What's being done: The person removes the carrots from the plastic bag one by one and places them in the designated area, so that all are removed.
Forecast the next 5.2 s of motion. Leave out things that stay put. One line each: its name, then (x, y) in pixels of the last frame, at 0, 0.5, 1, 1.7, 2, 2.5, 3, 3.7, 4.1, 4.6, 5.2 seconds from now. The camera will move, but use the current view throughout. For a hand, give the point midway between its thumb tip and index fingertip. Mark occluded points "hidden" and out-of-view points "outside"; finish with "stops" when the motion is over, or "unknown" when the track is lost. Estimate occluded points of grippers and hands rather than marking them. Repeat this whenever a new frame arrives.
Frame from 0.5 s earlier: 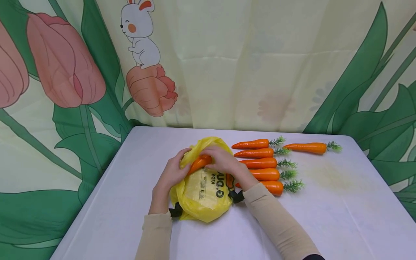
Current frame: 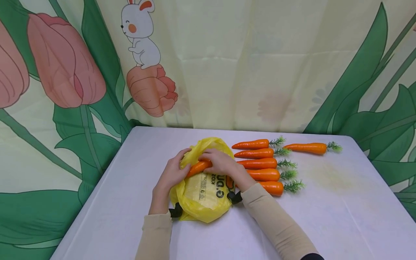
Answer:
orange toy carrot: (202, 166) (202, 168) (204, 167) (215, 161) (222, 159) (238, 154) (262, 148) (289, 146) (302, 147) (308, 152) (312, 158)
right hand: (203, 166) (203, 169) (206, 168) (221, 162) (228, 159) (244, 156) (270, 149) (296, 149) (308, 148) (315, 153) (319, 161)

